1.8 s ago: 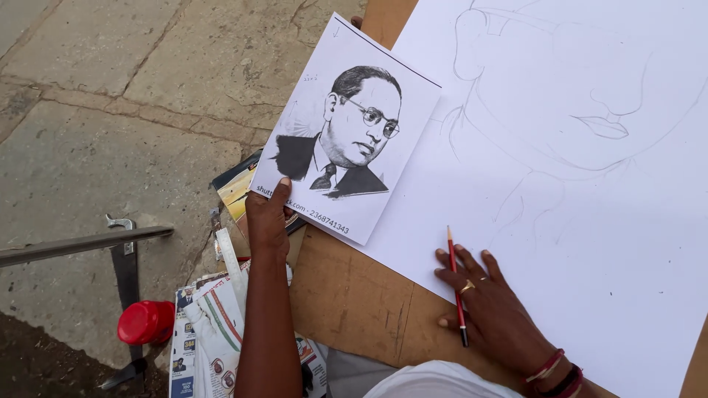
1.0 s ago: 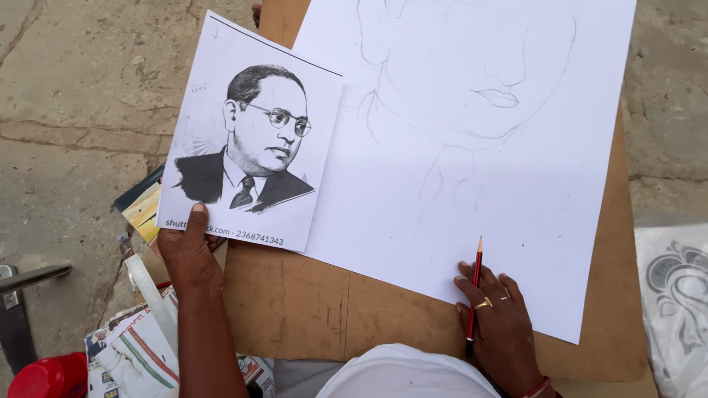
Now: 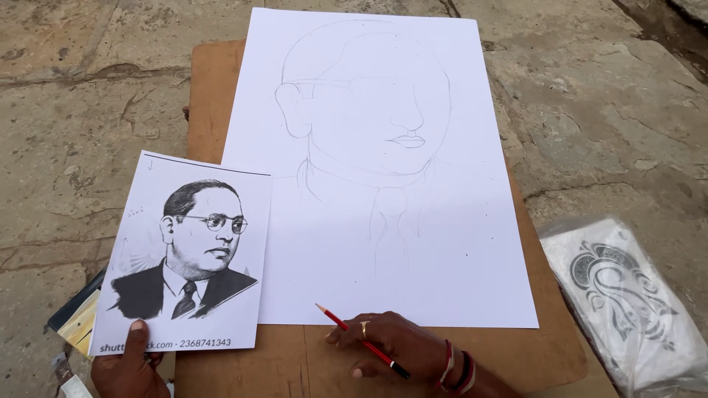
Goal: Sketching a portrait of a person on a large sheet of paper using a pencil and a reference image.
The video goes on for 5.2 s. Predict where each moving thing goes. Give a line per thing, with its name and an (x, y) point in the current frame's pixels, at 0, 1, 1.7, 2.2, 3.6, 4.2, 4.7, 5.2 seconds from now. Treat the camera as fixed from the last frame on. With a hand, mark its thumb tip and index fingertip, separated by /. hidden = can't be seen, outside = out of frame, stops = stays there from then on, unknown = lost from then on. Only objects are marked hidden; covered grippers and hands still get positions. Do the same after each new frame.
printed reference portrait: (186, 254) (230, 249) (226, 251) (243, 259) (266, 276) (278, 281) stops
large white sketch sheet: (371, 155) (378, 158) (396, 196) (420, 194) (387, 189) stops
red and black pencil: (363, 342) (515, 196) (526, 266) (562, 281) (377, 133) (392, 148) (378, 181) (380, 183)
small grey eraser: hidden hidden hidden hidden hidden (97, 314) (313, 136) (325, 151)
left hand: (142, 321)/(127, 307) (168, 289)/(163, 281) (163, 288)/(159, 278) (168, 296)/(170, 287) (186, 319)/(182, 312) (123, 309)/(117, 290) (312, 138)/(315, 130) (325, 150)/(321, 149)
right hand: (357, 357)/(347, 330) (492, 202)/(512, 185) (499, 276)/(518, 252) (533, 274)/(545, 266) (367, 132)/(362, 131) (381, 150)/(377, 141) (372, 187)/(369, 170) (372, 194)/(372, 174)

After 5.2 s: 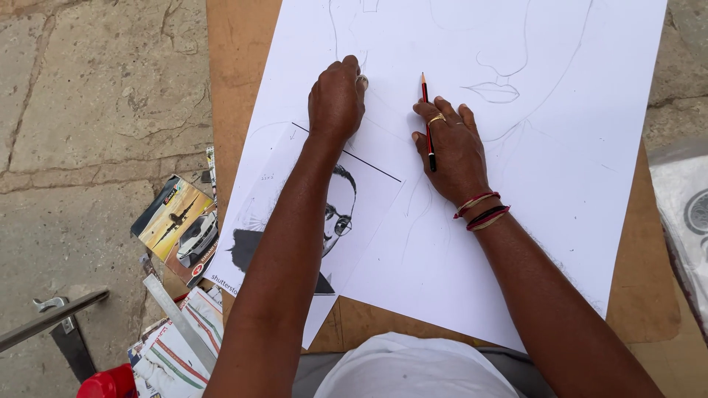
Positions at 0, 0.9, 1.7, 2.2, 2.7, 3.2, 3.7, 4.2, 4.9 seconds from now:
printed reference portrait: (326, 227) (326, 227) (310, 234) (298, 244) (293, 244) (292, 242) (292, 243) (294, 242) (303, 238)
red and black pencil: (427, 122) (414, 125) (447, 46) (431, 42) (405, 56) (406, 59) (406, 60) (405, 60) (420, 57)
small grey eraser: (362, 81) (323, 151) (366, 272) (358, 276) (356, 277) (356, 275) (356, 274) (355, 275) (361, 276)
left hand: (362, 79)/(357, 79) (334, 153)/(331, 149) (367, 280)/(364, 265) (360, 283)/(359, 269) (358, 283)/(354, 267) (357, 283)/(353, 268) (356, 282)/(353, 267) (356, 282)/(354, 269) (362, 283)/(359, 268)
right hand: (418, 135)/(418, 109) (397, 146)/(408, 106) (443, 42)/(430, 37) (418, 39)/(411, 45) (394, 57)/(387, 57) (395, 61)/(387, 63) (397, 62)/(388, 65) (397, 66)/(388, 68) (413, 64)/(406, 60)

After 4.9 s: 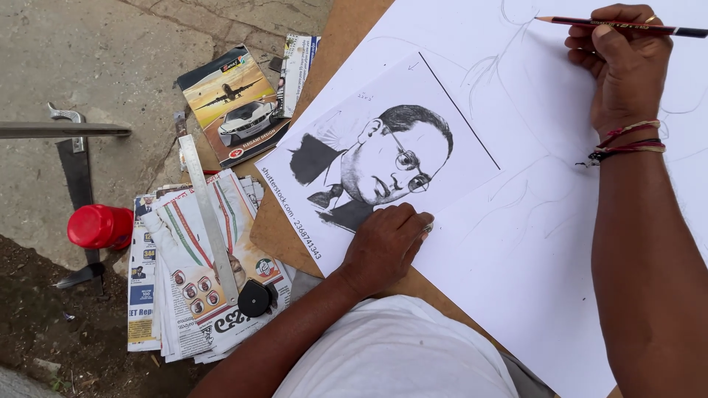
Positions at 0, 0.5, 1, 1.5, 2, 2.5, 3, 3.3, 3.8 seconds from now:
printed reference portrait: (376, 164) (361, 166) (363, 164) (361, 167) (367, 163) (373, 162) (359, 166) stops
red and black pencil: (622, 25) (602, 10) (601, 20) (603, 33) (601, 50) (605, 48) (599, 37) (598, 35) (609, 58)
right hand: (606, 30)/(602, 22) (597, 9)/(581, 13) (591, 22)/(575, 27) (592, 36)/(581, 42) (602, 50)/(589, 55) (608, 50)/(596, 50) (590, 36)/(577, 39) (588, 37)/(576, 37) (596, 62)/(585, 64)

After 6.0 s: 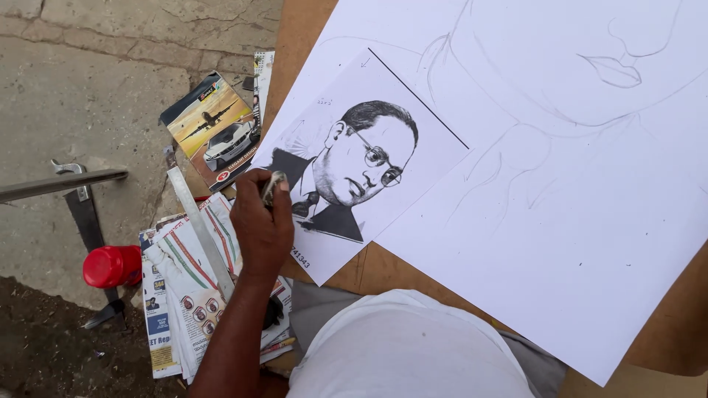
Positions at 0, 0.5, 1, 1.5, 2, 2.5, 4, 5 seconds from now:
printed reference portrait: (352, 164) (352, 164) (355, 155) (328, 101) (311, 120) (297, 118) (326, 144) (333, 127)
large white sketch sheet: (537, 94) (537, 94) (550, 96) (616, 26) (511, 105) (543, 103) (498, 81) (498, 81)
red and black pencil: hidden hidden hidden outside (565, 268) (704, 307) (540, 242) (622, 160)
small grey eraser: (273, 188) (239, 206) hidden hidden hidden hidden (197, 101) (368, 169)
left hand: (281, 184)/(270, 181) (223, 184)/(245, 195) (258, 151)/(253, 146) (244, 119)/(238, 117) (228, 134)/(224, 135) (218, 133)/(211, 131) (221, 96)/(213, 94) (391, 186)/(383, 170)

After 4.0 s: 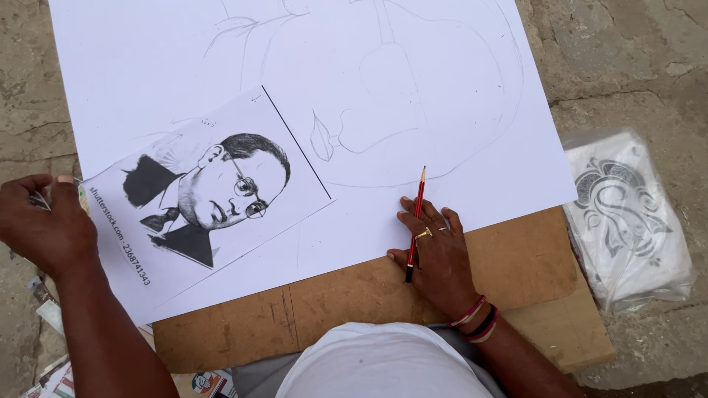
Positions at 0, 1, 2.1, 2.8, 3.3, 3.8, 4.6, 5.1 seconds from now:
printed reference portrait: (205, 201) (202, 183) (215, 171) (205, 178) stops
red and black pencil: (416, 224) (446, 139) (459, 143) (454, 140) (443, 144) (446, 143) (437, 151) (436, 161)
small grey eraser: (41, 200) (251, 212) hidden (248, 234) hidden hidden hidden hidden
left hand: (71, 188)/(60, 188) (278, 220)/(266, 207) (285, 224)/(273, 206) (277, 237)/(266, 224) stops
right hand: (391, 255)/(401, 216) (436, 136)/(433, 132) (446, 138)/(448, 137) (444, 137)/(442, 135) (433, 141)/(430, 137) (437, 140)/(434, 136) (427, 149)/(423, 145) (427, 159)/(423, 155)

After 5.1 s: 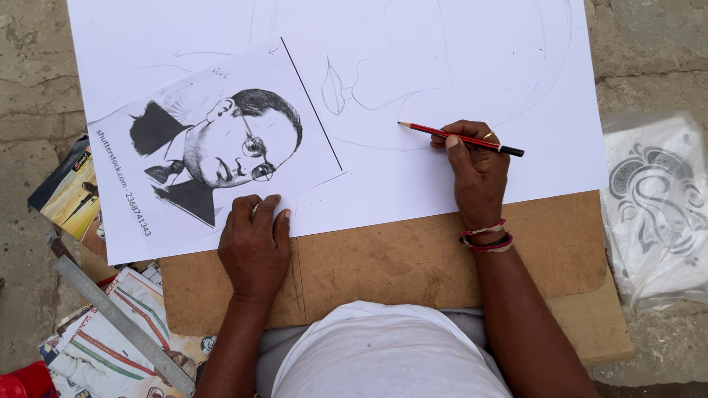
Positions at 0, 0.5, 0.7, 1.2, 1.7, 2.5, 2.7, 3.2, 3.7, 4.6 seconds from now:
printed reference portrait: (212, 149) (211, 150) (212, 149) (210, 149) (217, 151) (234, 132) (246, 142) (326, 174) (364, 171) (352, 180)
large white sketch sheet: (332, 75) (332, 75) (332, 75) (332, 75) (332, 75) (351, 47) (349, 58) (338, 59) (356, 56) (356, 56)
red and black pencil: (461, 138) (463, 153) (465, 160) (470, 172) (521, 189) (506, 178) (521, 184) (580, 53) (486, 99) (457, 116)
small grey eraser: hidden hidden hidden hidden hidden hidden hidden (234, 258) (245, 257) (242, 246)
left hand: (286, 212)/(274, 200) (285, 211)/(273, 200) (285, 210)/(273, 199) (283, 209)/(271, 198) (283, 210)/(273, 198) (129, 147)/(136, 159) (151, 153)/(149, 162) (261, 250)/(251, 259) (271, 249)/(263, 251) (260, 233)/(260, 221)
right hand: (451, 136)/(447, 131) (453, 151)/(448, 144) (455, 158)/(450, 150) (461, 170)/(455, 162) (504, 184)/(502, 170) (475, 192)/(496, 166) (486, 201)/(509, 175) (549, 76)/(564, 53) (448, 125)/(476, 91) (419, 139)/(435, 106)

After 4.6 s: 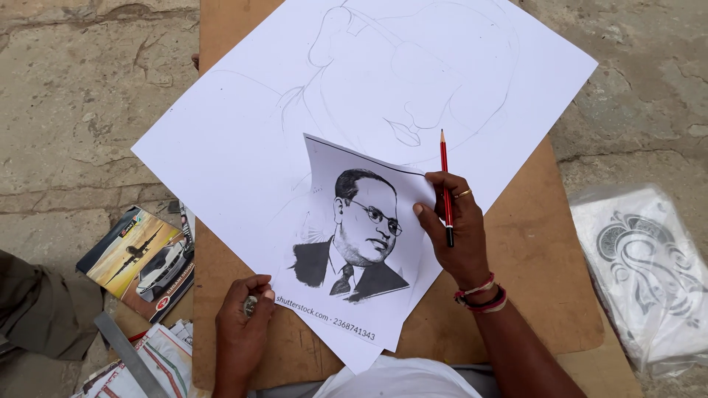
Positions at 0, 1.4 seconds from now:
printed reference portrait: (357, 243) (142, 170)
red and black pencil: (446, 188) (401, 254)
left hand: (268, 292)/(269, 281) (78, 268)/(65, 249)
right hand: (415, 206)/(427, 180) (401, 285)/(395, 273)

